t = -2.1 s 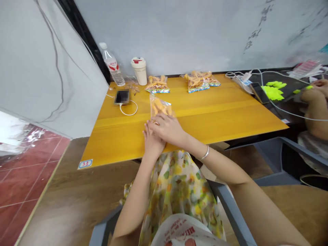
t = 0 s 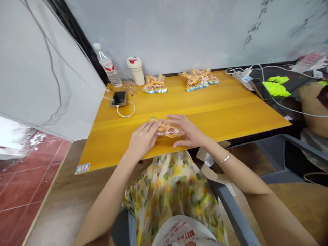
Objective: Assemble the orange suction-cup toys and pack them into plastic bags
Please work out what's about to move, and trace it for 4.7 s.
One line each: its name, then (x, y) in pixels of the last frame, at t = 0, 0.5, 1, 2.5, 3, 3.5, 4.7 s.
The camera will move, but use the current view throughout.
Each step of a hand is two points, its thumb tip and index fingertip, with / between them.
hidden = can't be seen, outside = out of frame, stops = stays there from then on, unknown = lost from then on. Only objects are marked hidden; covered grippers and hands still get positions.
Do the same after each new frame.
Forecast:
clear plastic bag packed with orange toys: (167, 128) (182, 95) (177, 77) (173, 77) stops
clear plastic bag with colorful header: (155, 84) (155, 84) (155, 84) (157, 105) (159, 106) (159, 106) (161, 108)
left hand: (154, 132)/(161, 121) (152, 100)/(154, 103) (156, 103)/(156, 105) (146, 104)/(140, 99) (151, 108)/(141, 100) unknown
right hand: (172, 144)/(168, 121) (187, 83)/(188, 90) (180, 67)/(184, 71) (173, 99)/(173, 101) (173, 102)/(172, 100) (168, 105)/(169, 99) (169, 109)/(168, 109)

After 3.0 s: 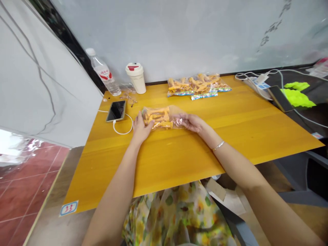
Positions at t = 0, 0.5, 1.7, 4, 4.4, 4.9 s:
clear plastic bag with colorful header: (162, 118) (163, 119) (165, 121) (164, 126) (163, 125) (158, 124)
right hand: (179, 116)/(178, 114) (174, 120)/(174, 112) (174, 126)/(174, 124) (172, 120)/(166, 118) (171, 117)/(165, 117) (170, 118)/(169, 113)

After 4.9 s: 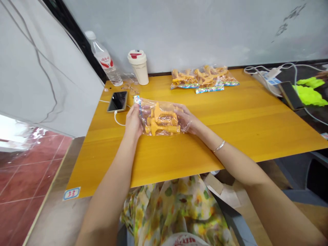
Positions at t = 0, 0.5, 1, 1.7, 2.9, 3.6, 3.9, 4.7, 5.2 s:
clear plastic bag with colorful header: (160, 117) (156, 117) (157, 117) (161, 114) (132, 93) (163, 81) (158, 85) stops
orange hammer-shaped toy: hidden hidden hidden hidden (178, 109) (180, 107) (176, 104) stops
left hand: (137, 101)/(142, 102) (132, 102)/(136, 103) (131, 101)/(137, 101) (141, 105)/(143, 111) (119, 101)/(111, 99) (156, 75)/(155, 78) (149, 98)/(142, 94) (156, 119)/(156, 113) (150, 113)/(150, 112)
right hand: (173, 110)/(172, 106) (169, 129)/(169, 105) (168, 125)/(168, 113) (173, 119)/(175, 109) (177, 117)/(179, 108) (179, 110)/(180, 106) (183, 105)/(183, 102) (182, 105)/(183, 102) (187, 105)/(187, 98)

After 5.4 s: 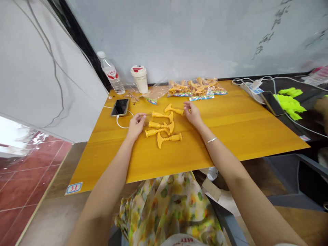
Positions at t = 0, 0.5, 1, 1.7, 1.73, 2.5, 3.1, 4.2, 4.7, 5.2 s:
orange hammer-shaped toy: (174, 110) (175, 109) (166, 103) (167, 107) (167, 107) (158, 107) stops
orange hammer-shaped toy: (158, 126) (158, 126) (158, 126) (158, 126) (158, 126) (161, 125) (162, 122) (164, 120) (160, 120) (160, 120)
left hand: (146, 116)/(146, 115) (146, 116)/(146, 115) (152, 111)/(154, 113) (161, 110)/(162, 108) (161, 111)/(162, 109) (155, 127)/(157, 122) (157, 124)/(156, 121) (156, 120)/(155, 116) (153, 117)/(152, 115) (162, 129)/(164, 129)
right hand: (184, 108)/(182, 104) (179, 111)/(180, 108) (172, 109)/(176, 107) (174, 110)/(174, 108) (173, 111)/(173, 110) (172, 119)/(168, 118) (176, 121)/(169, 118) (173, 117)/(171, 114) stops

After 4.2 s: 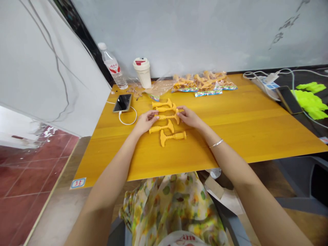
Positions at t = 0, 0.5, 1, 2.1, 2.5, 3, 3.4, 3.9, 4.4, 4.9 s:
clear plastic bag with colorful header: (159, 90) (159, 90) (159, 90) (159, 90) (159, 90) (159, 90) (159, 90) (159, 90) (162, 88) (193, 59)
orange hammer-shaped toy: (173, 137) (173, 137) (173, 137) (168, 136) (171, 124) (160, 133) (163, 137) stops
left hand: (159, 117)/(159, 113) (156, 114)/(156, 112) (166, 127)/(167, 127) (148, 105)/(158, 105) (146, 105)/(157, 105) (145, 105)/(154, 104) (144, 105)/(153, 104) (144, 105)/(153, 104) (172, 94)/(167, 97) (196, 70)/(192, 60)
right hand: (177, 114)/(176, 110) (179, 114)/(177, 109) (177, 115)/(175, 109) (168, 136)/(165, 130) (168, 131)/(161, 116) (164, 130)/(166, 128) (168, 130)/(167, 127) (169, 125)/(170, 122) (184, 109)/(183, 109) (183, 110)/(182, 110)

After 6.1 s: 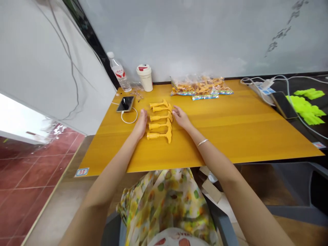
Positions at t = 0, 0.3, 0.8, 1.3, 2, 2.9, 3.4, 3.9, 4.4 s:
right hand: (173, 112)/(172, 106) (172, 112)/(171, 108) (172, 112)/(172, 105) (173, 113)/(171, 107) (170, 115)/(168, 109) (156, 140)/(156, 135) (169, 118)/(168, 110) (169, 118)/(168, 112) (173, 113)/(173, 107)

